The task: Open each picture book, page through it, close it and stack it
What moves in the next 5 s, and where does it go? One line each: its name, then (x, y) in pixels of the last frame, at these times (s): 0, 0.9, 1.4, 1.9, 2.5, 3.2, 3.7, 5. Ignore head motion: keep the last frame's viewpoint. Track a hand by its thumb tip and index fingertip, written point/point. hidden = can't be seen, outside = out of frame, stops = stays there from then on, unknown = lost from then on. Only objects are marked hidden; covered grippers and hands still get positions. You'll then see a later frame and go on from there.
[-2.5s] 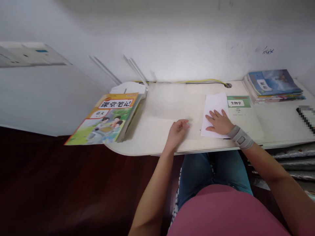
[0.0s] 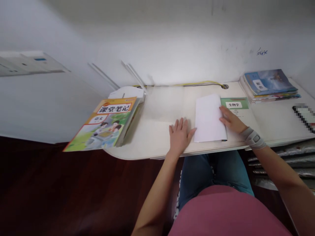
green biology textbook with monkeys on the cover: (228, 119) (222, 122) (222, 121) (222, 121) (223, 122) (223, 122) (227, 120) (226, 117)
clear plastic book cover: (221, 121) (218, 123) (219, 121) (219, 121) (220, 122) (210, 126) (230, 122) (227, 115)
left hand: (195, 130)/(189, 121) (220, 126)/(209, 117) (221, 123)/(210, 115) (224, 120)/(219, 112) (192, 123)/(191, 114) (190, 114)/(201, 112) (222, 117)/(214, 107) (207, 107)/(204, 105)
right hand: (218, 120)/(217, 109) (228, 123)/(228, 114) (228, 123)/(228, 114) (228, 123)/(228, 113) (224, 128)/(223, 119) (222, 146)/(216, 133) (242, 128)/(240, 125) (253, 111)/(249, 117)

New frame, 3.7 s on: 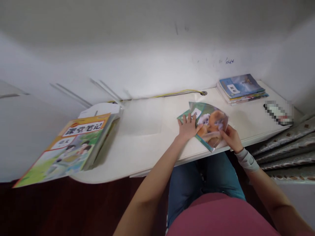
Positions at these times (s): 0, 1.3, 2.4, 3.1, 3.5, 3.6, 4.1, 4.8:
green biology textbook with monkeys on the cover: (207, 125) (206, 121) (206, 126) (200, 127) stops
clear plastic book cover: (210, 126) (206, 119) (206, 125) (200, 125) stops
left hand: (201, 123)/(194, 113) (185, 114)/(184, 113) (186, 106)/(186, 107) (205, 120)/(199, 111) (206, 121)/(202, 113) (205, 121)/(200, 113) (175, 109)/(175, 112) (174, 113)/(173, 109)
right hand: (219, 131)/(219, 128) (228, 113)/(227, 118) (228, 109)/(227, 110) (221, 105)/(219, 102) (202, 122)/(202, 113) (209, 122)/(210, 113) (219, 106)/(218, 108) (218, 106)/(215, 106)

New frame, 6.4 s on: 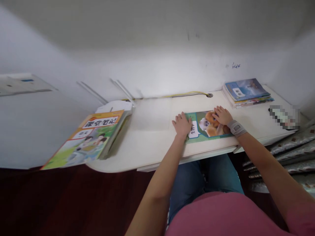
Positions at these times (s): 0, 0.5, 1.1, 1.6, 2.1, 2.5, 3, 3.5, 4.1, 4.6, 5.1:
green biology textbook with monkeys on the cover: (207, 126) (205, 127) (203, 124) (204, 125) (205, 127) (204, 126) (206, 126) (206, 127) (203, 143) (203, 142) (213, 102)
clear plastic book cover: (207, 125) (205, 125) (204, 124) (204, 125) (205, 127) (205, 127) (206, 127) (206, 127) (203, 143) (202, 142) (210, 103)
left hand: (189, 119)/(182, 113) (186, 113)/(185, 108) (185, 111)/(183, 112) (184, 111)/(182, 112) (185, 115)/(191, 112) (187, 114)/(191, 113) (191, 111)/(189, 113) (187, 113)/(185, 117) (173, 153)/(172, 160) (189, 162)/(184, 156) (185, 124)/(183, 121)
right hand: (213, 115)/(214, 108) (213, 113)/(214, 112) (219, 106)/(221, 108) (219, 106)/(224, 112) (220, 108)/(221, 106) (188, 123)/(190, 114) (214, 114)/(216, 108) (214, 114)/(215, 108) (212, 126)/(212, 118) (213, 125)/(211, 119) (223, 115)/(220, 114)

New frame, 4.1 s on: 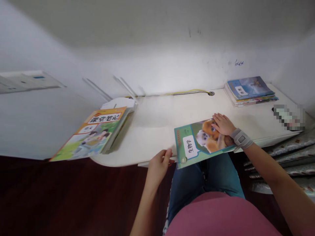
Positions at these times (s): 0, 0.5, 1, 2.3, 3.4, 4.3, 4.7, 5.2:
green biology textbook with monkeys on the cover: (203, 142) (202, 140) (213, 100) (252, 83) (248, 86) stops
clear plastic book cover: (203, 142) (201, 141) (210, 101) (250, 84) hidden hidden hidden hidden
clear plastic book cover: (154, 112) (154, 112) (154, 112) (154, 112) (154, 112) (152, 111) (151, 109) (172, 94)
left hand: (171, 150)/(171, 158) (187, 160)/(183, 154) (184, 122)/(182, 119) (238, 86)/(236, 85) (162, 126)/(160, 127) (161, 123)/(159, 124) (152, 118)/(156, 120) (173, 121)/(175, 116)
right hand: (212, 124)/(213, 116) (214, 124)/(212, 118) (224, 114)/(222, 113) (224, 113)/(221, 112) (227, 116)/(223, 113) (227, 117)/(225, 114) (225, 117)/(223, 113) (213, 124)/(209, 112)

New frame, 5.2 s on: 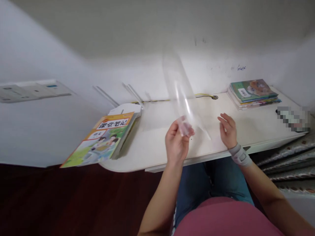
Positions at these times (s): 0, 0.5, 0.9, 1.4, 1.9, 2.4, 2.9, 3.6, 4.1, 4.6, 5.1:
yellow Chinese notes workbook: (101, 139) (101, 139) (101, 139) (102, 138) (90, 109) (201, 125) (198, 130) (186, 130) stops
clear plastic book cover: (183, 98) (203, 134) (204, 133) (213, 129) stops
left hand: (185, 124)/(186, 119) (163, 152)/(157, 143) (198, 154)/(194, 144) (129, 134)/(114, 128) (97, 123)/(92, 130) (190, 122)/(189, 117) (184, 130)/(185, 130) (170, 133)/(166, 128) (175, 136)/(170, 132) (177, 125)/(179, 118) (191, 130)/(184, 118)
right hand: (220, 126)/(216, 115) (232, 141)/(227, 138) (235, 141)/(231, 137) (236, 131)/(234, 125) (232, 134)/(231, 127) (232, 133)/(231, 127) (232, 133)/(230, 127) (232, 133)/(231, 127) (232, 134)/(230, 127) (232, 133)/(230, 127) (192, 134)/(194, 140)

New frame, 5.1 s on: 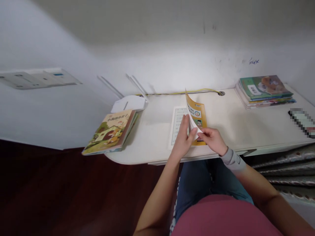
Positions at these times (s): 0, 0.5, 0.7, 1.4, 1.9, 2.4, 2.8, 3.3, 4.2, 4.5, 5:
yellow Chinese notes workbook: (190, 125) (188, 126) (194, 127) (202, 125) (203, 125) stops
left hand: (195, 129)/(188, 115) (197, 138)/(194, 124) (219, 141)/(217, 127) (233, 141)/(231, 132) (234, 142)/(234, 135) (235, 144)/(235, 136) (232, 131)/(231, 125) (231, 124)/(226, 115) (220, 131)/(215, 120) (223, 131)/(218, 120) (226, 133)/(221, 122)
right hand: (196, 134)/(198, 139) (197, 127)/(198, 138) (221, 129)/(217, 131) (234, 147)/(236, 134) (233, 147)/(237, 133) (233, 147)/(239, 131) (232, 148)/(234, 134) (232, 148)/(234, 134) (237, 134)/(239, 121) (234, 134)/(236, 121) unknown

